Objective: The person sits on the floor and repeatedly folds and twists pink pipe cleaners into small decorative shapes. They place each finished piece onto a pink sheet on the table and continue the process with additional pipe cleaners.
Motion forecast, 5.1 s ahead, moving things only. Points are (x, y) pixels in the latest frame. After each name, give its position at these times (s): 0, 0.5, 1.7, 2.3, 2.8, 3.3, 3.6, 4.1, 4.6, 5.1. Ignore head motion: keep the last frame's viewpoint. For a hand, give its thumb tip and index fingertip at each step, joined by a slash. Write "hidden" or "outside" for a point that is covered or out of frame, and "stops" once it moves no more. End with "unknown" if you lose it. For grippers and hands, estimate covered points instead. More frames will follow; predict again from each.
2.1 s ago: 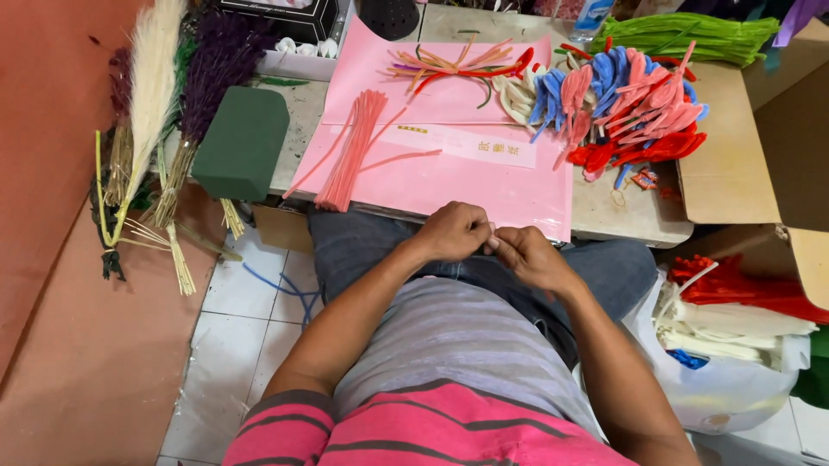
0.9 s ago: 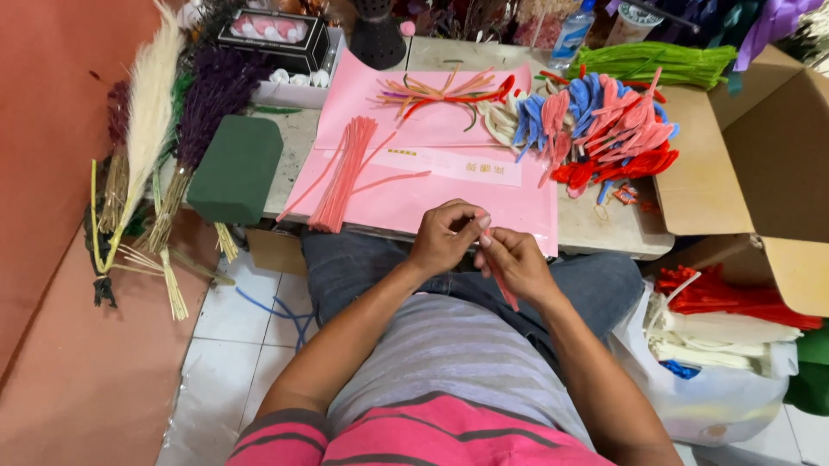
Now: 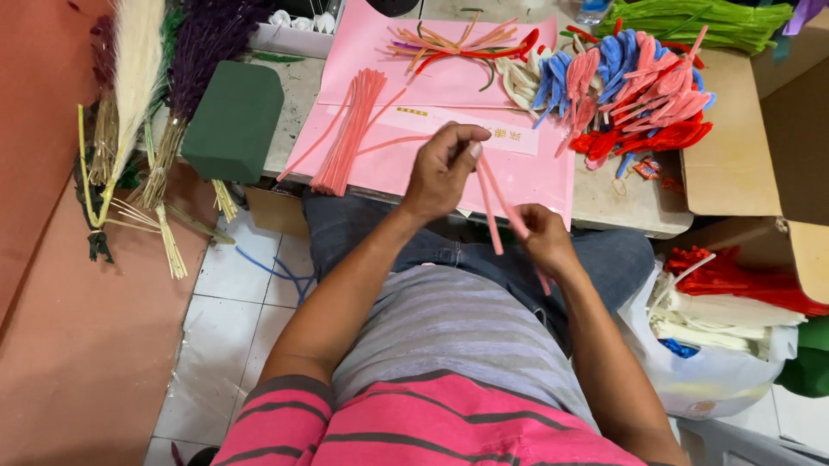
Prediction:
folded pink pipe cleaners: (499, 201) (517, 200) (549, 206) (549, 202) (536, 212) (540, 209) (492, 222) (484, 229) (481, 233) (489, 230)
left hand: (476, 145)/(485, 133) (515, 176)/(518, 160) (504, 216)/(509, 220) (496, 234)/(501, 243) (499, 223)/(507, 232) (493, 223)/(498, 231) (474, 226)/(476, 230) (473, 234)/(462, 238) (470, 239)/(459, 241) (475, 229)/(472, 232)
right hand: (508, 225)/(510, 213) (504, 201)/(505, 207) (549, 175)/(543, 179) (553, 175)/(553, 188) (533, 184)/(533, 191) (532, 187)/(533, 191) (501, 214)/(499, 208) (487, 235)/(491, 240) (481, 244)/(492, 247) (486, 239)/(497, 241)

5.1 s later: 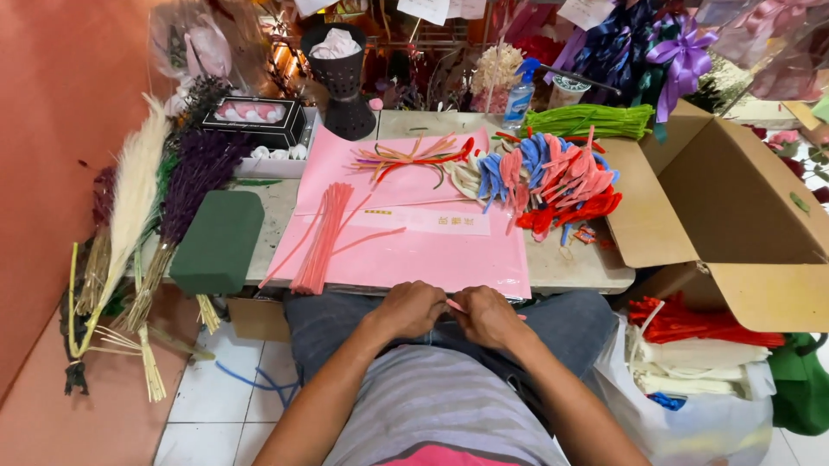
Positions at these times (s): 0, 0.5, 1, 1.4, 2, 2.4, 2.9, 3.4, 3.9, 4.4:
folded pink pipe cleaners: (455, 306) (470, 293) (474, 276) (468, 283) (457, 294) (454, 293) (464, 301) (456, 297) (466, 303) (461, 288)
left hand: (441, 306)/(440, 310) (446, 283)/(454, 290) (453, 278)/(456, 294) (454, 282)/(454, 300) (443, 286)/(444, 285) (443, 288)/(443, 295) (446, 286)/(447, 296) (429, 264)/(438, 266) (476, 287)/(474, 276) (465, 285)/(470, 288)
right hand: (454, 314)/(464, 315) (459, 295)/(457, 302) (462, 259)/(462, 265) (457, 256)/(456, 262) (441, 300)/(449, 316) (444, 306)/(442, 297) (443, 298)/(445, 318) (439, 288)/(445, 309) (480, 240)/(449, 237) (462, 275)/(464, 273)

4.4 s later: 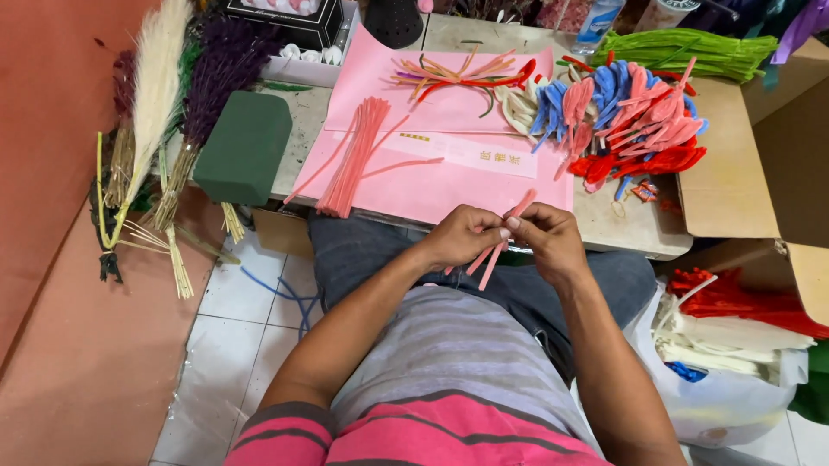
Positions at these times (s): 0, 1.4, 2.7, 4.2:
folded pink pipe cleaners: (503, 236) (502, 242) (480, 216) (512, 266)
left hand: (509, 233)/(513, 236) (482, 236)/(483, 241) (494, 219)/(493, 226) (512, 267)/(497, 266)
right hand: (505, 221)/(509, 218) (508, 242)/(505, 249) (490, 226)/(486, 203) (509, 270)/(517, 291)

